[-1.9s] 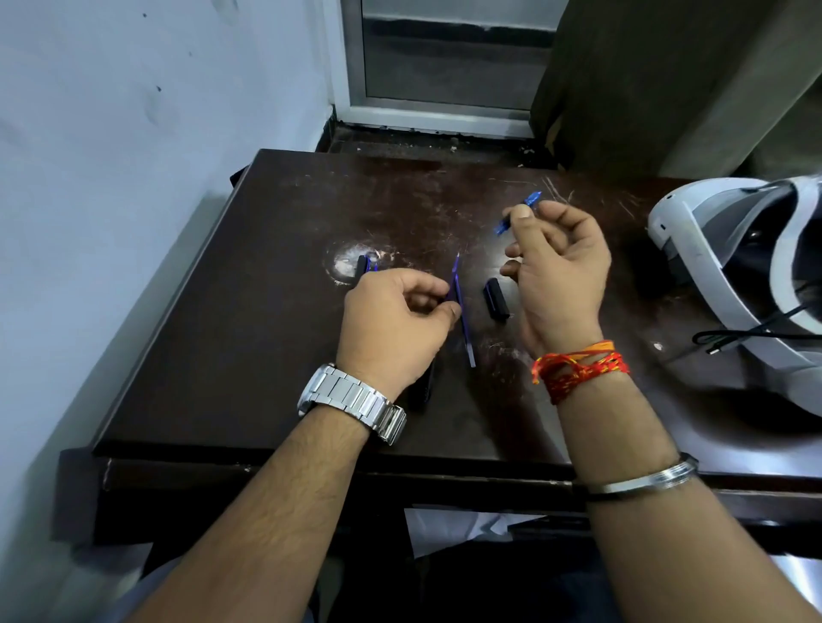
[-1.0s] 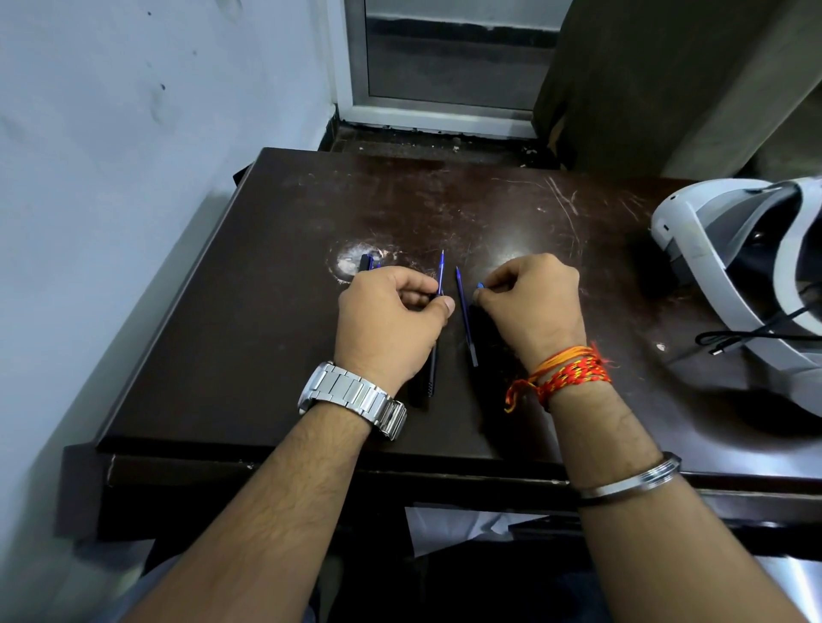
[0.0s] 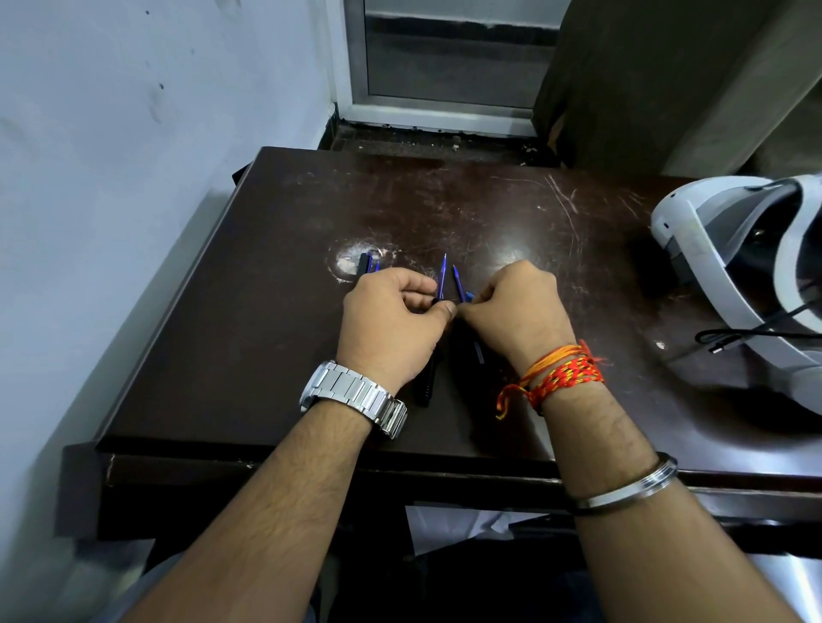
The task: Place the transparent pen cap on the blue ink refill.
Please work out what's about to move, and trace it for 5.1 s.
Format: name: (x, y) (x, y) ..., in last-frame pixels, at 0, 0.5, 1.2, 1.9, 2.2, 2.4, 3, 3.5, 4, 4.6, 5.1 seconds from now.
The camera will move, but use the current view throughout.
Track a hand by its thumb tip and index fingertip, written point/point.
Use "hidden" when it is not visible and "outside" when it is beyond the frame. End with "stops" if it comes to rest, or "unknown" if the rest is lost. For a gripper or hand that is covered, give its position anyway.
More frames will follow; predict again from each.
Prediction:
transparent blue pen tip cap: (469, 297) (484, 288) (485, 290) (494, 301) (499, 306) stops
black pen barrel: (432, 360) (433, 357) (433, 359) (434, 364) (420, 391) hidden hidden hidden hidden (407, 304) (426, 301)
blue ink refill: (442, 276) (442, 280) (441, 285) (442, 278) (501, 242) (490, 281) (481, 315) (483, 322) stops
blue ink refill: hidden hidden hidden hidden (376, 273) (376, 273) (376, 273) (376, 273) (392, 291) (426, 270) (478, 224)
left hand: (452, 301)/(438, 288) (452, 303)/(442, 290) (454, 307)/(440, 293) (457, 307)/(440, 283) (452, 330)/(448, 309) (430, 306)/(439, 295) (436, 308)/(435, 298) (380, 296)/(372, 294) (378, 322)/(376, 322) (409, 299)/(401, 318) (443, 290)/(438, 316)
right hand: (460, 299)/(480, 302) (487, 286)/(495, 292) (479, 291)/(504, 298) (438, 290)/(444, 307) (520, 212)/(515, 222) (496, 244)/(489, 246) (472, 277)/(477, 281) (466, 263)/(464, 275) (441, 272)/(444, 286) (413, 292)/(417, 315) (472, 217)/(463, 242)

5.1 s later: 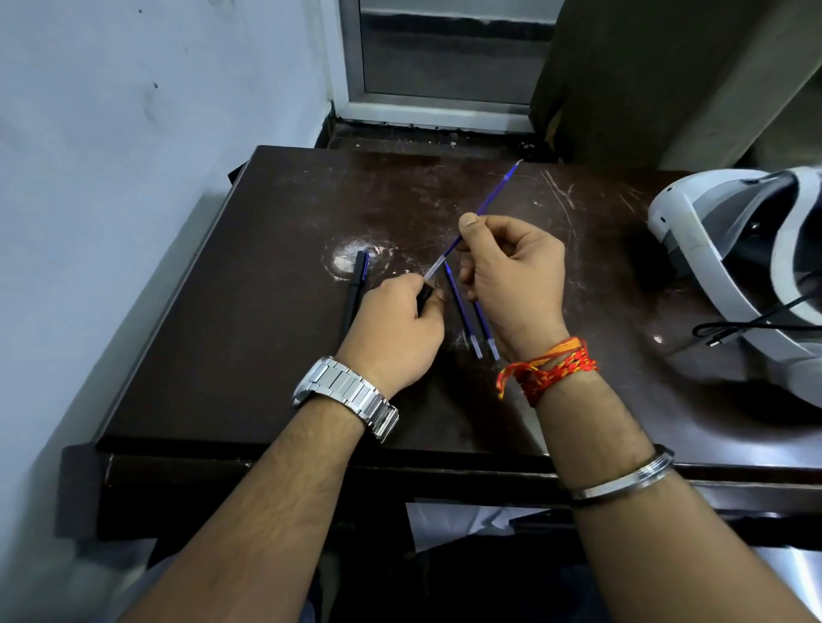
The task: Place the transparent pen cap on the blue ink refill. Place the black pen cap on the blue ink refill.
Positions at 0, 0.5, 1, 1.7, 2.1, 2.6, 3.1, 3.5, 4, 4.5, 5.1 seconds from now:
transparent blue pen tip cap: (495, 302) (495, 302) (495, 302) (487, 282) (490, 284) (489, 218) (467, 226) (436, 244) (434, 249) (440, 251) (441, 252)
black pen barrel: (423, 298) (418, 291) (407, 283) (409, 287) (408, 289) (446, 362) (443, 356) (434, 344) (431, 334) (435, 291) (435, 292)
blue ink refill: (473, 220) (465, 219) (416, 245) (420, 254) (417, 256) (462, 292) (456, 282) hidden hidden hidden hidden
left hand: (440, 287)/(434, 312) (431, 281)/(429, 303) (426, 263)/(426, 292) (423, 272)/(415, 306) (424, 271)/(422, 303) (471, 326)/(464, 308) (467, 313)/(464, 302) (452, 294)/(446, 281) (445, 288)/(438, 263) (451, 293)/(436, 257) (450, 295)/(439, 262)
right hand: (468, 213)/(459, 238) (455, 218)/(450, 252) (520, 221)/(491, 259) (486, 284)/(486, 286) (487, 290)/(507, 286) (491, 216)/(485, 231) (468, 225)/(465, 242) (433, 247)/(442, 254) (421, 257)/(453, 238) (423, 258)/(444, 248) (421, 256)/(455, 258)

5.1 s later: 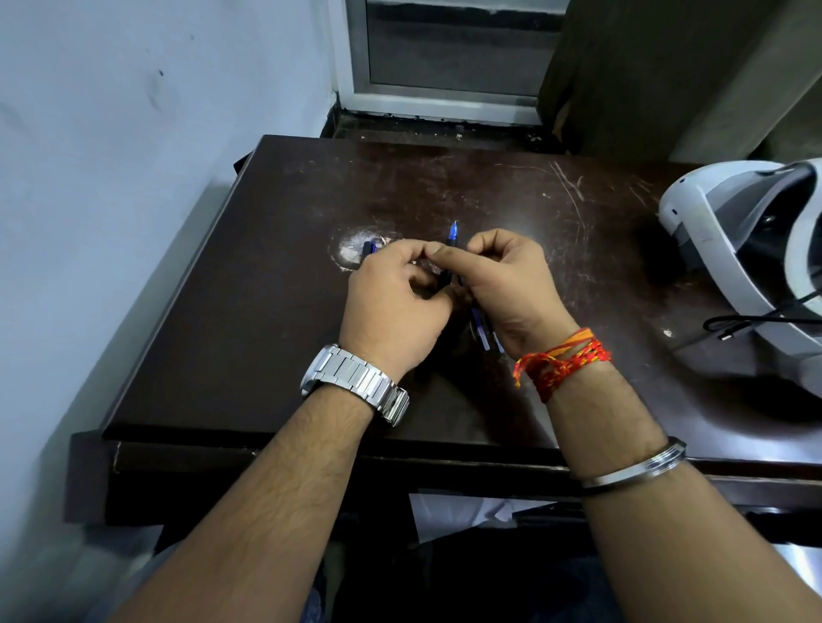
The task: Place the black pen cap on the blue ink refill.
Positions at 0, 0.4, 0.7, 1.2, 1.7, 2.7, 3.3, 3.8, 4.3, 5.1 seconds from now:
transparent blue pen tip cap: (451, 240) (451, 242) (453, 242) (456, 244) (447, 242) (422, 230) (468, 263) hidden hidden hidden
black pen barrel: (443, 283) (444, 283) (444, 284) (442, 284) (440, 285) (423, 307) (454, 339) (443, 306) (414, 297) (374, 284)
black pen cap: hidden hidden hidden hidden hidden (509, 274) (500, 215) (455, 237) (446, 247) (374, 261)
left hand: (458, 286)/(447, 253) (456, 287)/(439, 248) (458, 287)/(441, 249) (462, 288)/(447, 254) (454, 281)/(428, 244) (442, 263)/(425, 261) (472, 295)/(472, 292) (448, 273)/(449, 264) (435, 272)/(438, 258) (389, 282)/(363, 273)
right hand: (429, 246)/(463, 248) (431, 257)/(452, 245) (427, 260)/(455, 248) (430, 257)/(452, 247) (427, 259)/(444, 247) (502, 275)/(516, 273) (499, 211)/(499, 204) (451, 237)/(455, 205) (422, 253)/(446, 227) (476, 281)/(498, 282)

